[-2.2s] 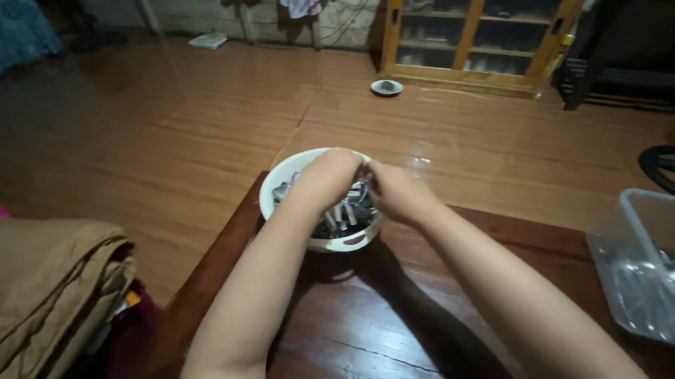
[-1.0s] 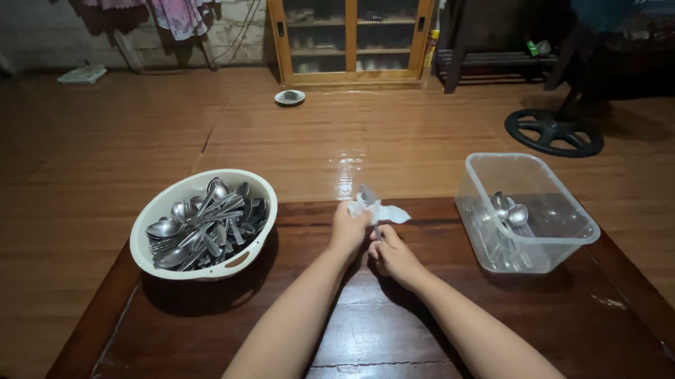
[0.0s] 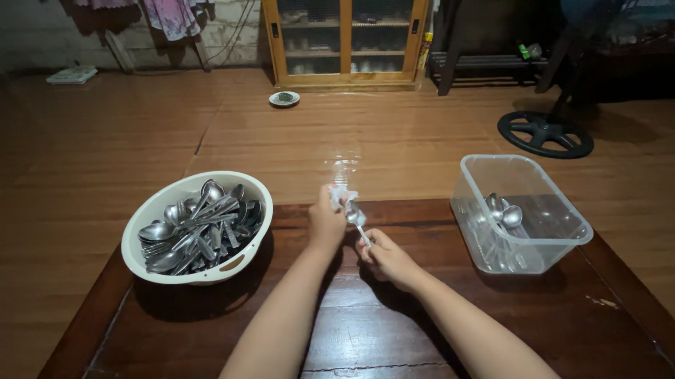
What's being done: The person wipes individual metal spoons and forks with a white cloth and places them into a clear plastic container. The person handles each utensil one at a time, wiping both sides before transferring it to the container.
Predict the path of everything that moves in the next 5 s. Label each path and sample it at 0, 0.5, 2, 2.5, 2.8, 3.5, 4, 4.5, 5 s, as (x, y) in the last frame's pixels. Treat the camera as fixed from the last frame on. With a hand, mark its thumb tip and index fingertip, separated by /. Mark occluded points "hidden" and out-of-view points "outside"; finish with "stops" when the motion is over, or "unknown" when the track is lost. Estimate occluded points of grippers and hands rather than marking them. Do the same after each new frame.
white cloth: (343, 198) (351, 207) (321, 193) (350, 198) (357, 203) (364, 217) (364, 206) (352, 199) (372, 232)
metal spoon: (361, 228) (360, 229) (374, 214) (367, 218) (362, 227) (365, 224) (365, 222) (361, 222) (375, 211)
left hand: (343, 203)/(336, 189) (346, 207)/(344, 191) (331, 200)/(319, 186) (340, 191)/(349, 187) (357, 212)/(348, 202) (373, 212)/(366, 222) (360, 206)/(352, 204) (352, 199)/(351, 201) (377, 226)/(375, 230)
right hand: (368, 248)/(359, 241) (368, 249)/(358, 240) (380, 233)/(370, 222) (371, 241)/(361, 232) (369, 242)/(359, 236) (371, 244)/(361, 236) (374, 238)/(362, 229) (370, 241)/(357, 237) (374, 209)/(373, 205)

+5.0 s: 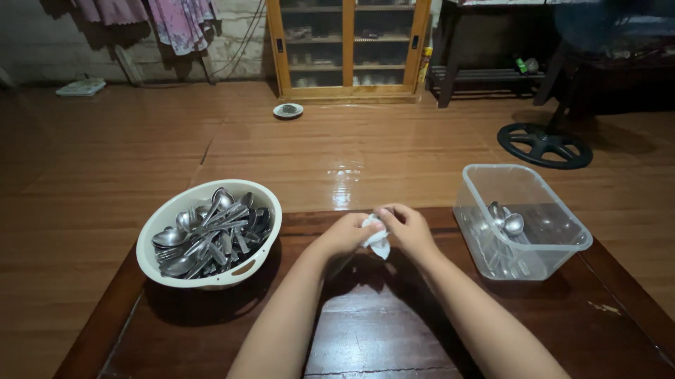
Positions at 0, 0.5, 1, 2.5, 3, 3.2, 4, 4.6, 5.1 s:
white cloth: (376, 236) (362, 233) (369, 236) (346, 202) (362, 201) (354, 202) (344, 213) (369, 206) (338, 200)
metal spoon: (378, 215) (370, 222) (374, 220) (366, 226) (368, 219) (363, 220) (362, 217) (348, 213) (359, 211)
left hand: (380, 229)/(378, 234) (365, 228)/(356, 228) (368, 226)/(364, 228) (347, 202)/(348, 210) (353, 213)/(365, 202) (341, 213)/(356, 201) (336, 211)/(342, 203) (362, 218)/(372, 209) (336, 213)/(341, 204)
right hand: (377, 212)/(376, 209) (395, 207)/(394, 211) (382, 204)/(380, 206) (373, 233)/(369, 231) (368, 226)/(362, 223) (370, 226)/(358, 227) (371, 222)/(362, 228) (382, 201)/(377, 192) (391, 213)/(390, 198)

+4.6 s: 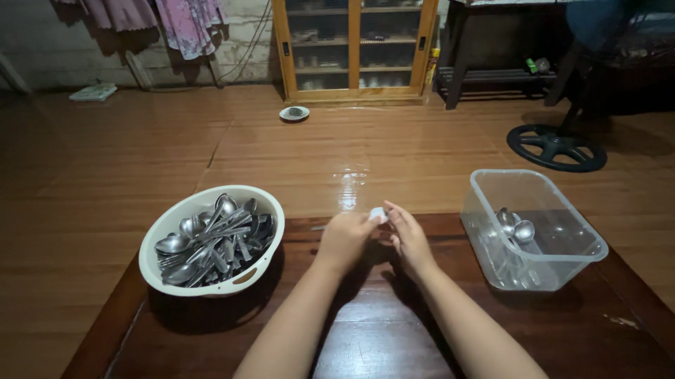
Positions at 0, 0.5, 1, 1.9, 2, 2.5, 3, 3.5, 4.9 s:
white cloth: (378, 215) (346, 207) (355, 243) (370, 233) (351, 207) (376, 220) (352, 217) (365, 225) (382, 220)
metal spoon: (356, 221) (367, 219) (370, 229) (402, 220) (381, 227) (379, 233) (372, 227) (367, 228) (489, 178)
left hand: (370, 226)/(380, 218) (344, 221)/(348, 212) (352, 237)/(352, 235) (364, 222)/(366, 229) (346, 211)/(354, 202) (380, 232)/(386, 229) (346, 213)/(348, 205) (360, 220)/(358, 215) (376, 225)/(379, 212)
right hand: (391, 210)/(385, 200) (400, 221)/(399, 206) (405, 214)/(402, 204) (402, 220)/(395, 223) (386, 230)/(381, 233) (380, 239)/(377, 245) (377, 233)/(373, 233) (372, 238)/(367, 234) (487, 181)/(485, 172)

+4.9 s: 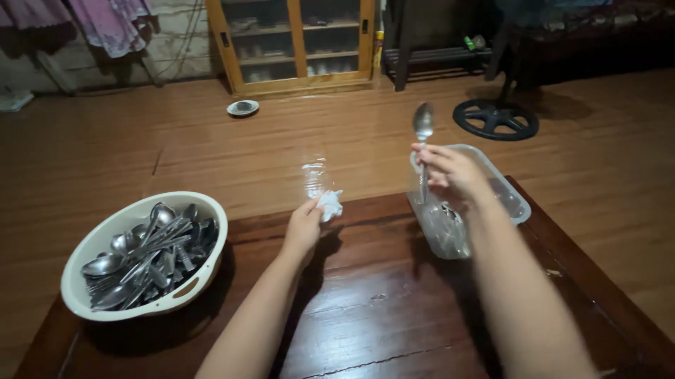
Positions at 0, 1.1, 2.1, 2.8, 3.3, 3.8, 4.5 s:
white cloth: (329, 204) hidden (108, 252) (205, 224) (306, 206) (314, 209) (318, 236)
metal spoon: (423, 149) (436, 201) hidden hidden hidden hidden hidden
metal spoon: hidden hidden hidden (267, 211) (331, 219) (326, 230) (335, 237)
left hand: (323, 210)/(326, 197) (410, 199)/(419, 187) (93, 259)/(102, 252) (201, 227)/(198, 213) (295, 205)/(302, 199) (314, 209)/(293, 199) (308, 237)/(322, 229)
right hand: (421, 153)/(419, 145) (440, 219)/(448, 214) (167, 254)/(163, 250) (278, 227)/(278, 231) (334, 246)/(329, 235) (331, 249)/(323, 244) (350, 239)/(348, 234)

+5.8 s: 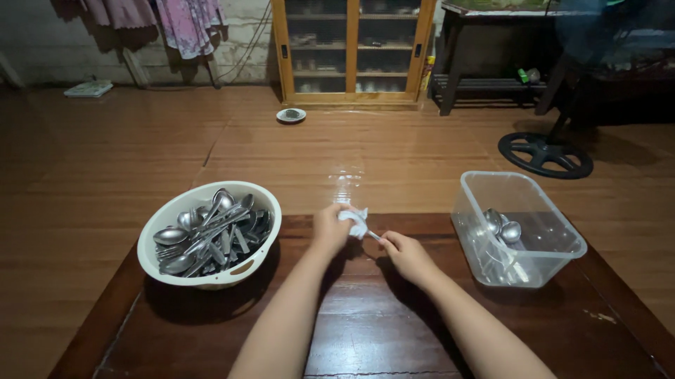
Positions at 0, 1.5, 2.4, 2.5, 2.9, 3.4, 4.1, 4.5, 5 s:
white cloth: (355, 220) (357, 215) (340, 206) (337, 206) (335, 208) (371, 224) (338, 204) (383, 228) (370, 224)
metal spoon: (371, 234) (372, 236) (362, 226) (361, 226) (355, 232) (366, 218) (381, 224) (387, 227) (380, 223)
left hand: (353, 222)/(352, 210) (357, 221)/(341, 201) (340, 208)/(330, 190) (337, 211)/(324, 192) (335, 204)/(324, 192) (370, 217)/(371, 216) (336, 216)/(333, 201) (377, 237)/(374, 223) (359, 221)/(359, 226)
right hand: (382, 243)/(380, 247) (378, 244)/(370, 250) (372, 243)/(367, 258) (370, 245)/(365, 258) (369, 245)/(379, 267) (388, 230)/(378, 250) (408, 218)/(408, 209) (399, 218)/(397, 209) (406, 216)/(400, 208)

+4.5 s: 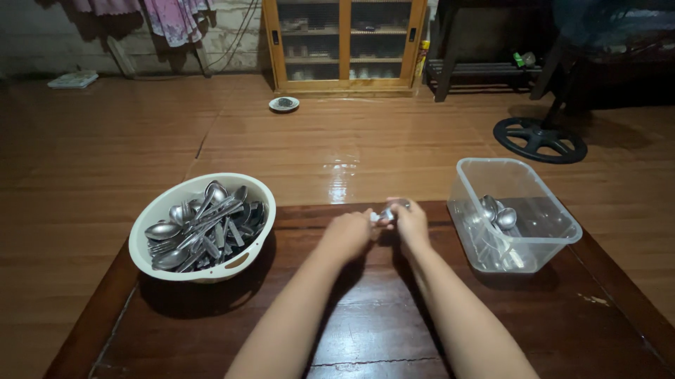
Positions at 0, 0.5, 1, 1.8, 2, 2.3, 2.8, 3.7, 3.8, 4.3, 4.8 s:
white cloth: (379, 217) (366, 212) (354, 214) (365, 212) (364, 220) (350, 196) (332, 193) (342, 200) (342, 198) (305, 196) (360, 208)
metal spoon: (382, 216) (375, 212) (365, 214) (376, 199) (387, 195) (361, 209) (361, 216) (357, 216) (358, 215) (361, 206) (365, 213)
left hand: (373, 226)/(369, 212) (354, 210)/(354, 215) (345, 211)/(345, 218) (366, 226)/(355, 224) (357, 228)/(362, 229) (345, 202)/(348, 200) (331, 201)/(333, 199) (333, 204)/(346, 192) (325, 207)/(339, 189) (296, 194)/(301, 185) (359, 217)/(363, 212)
right hand: (395, 207)/(392, 198) (402, 205)/(395, 197) (385, 208)/(381, 198) (368, 205)/(362, 200) (387, 200)/(379, 203) (369, 217)/(359, 216) (369, 221)/(363, 218) (363, 222)/(353, 223) (364, 221)/(352, 217) (371, 216)/(363, 213) (370, 219)/(366, 222)

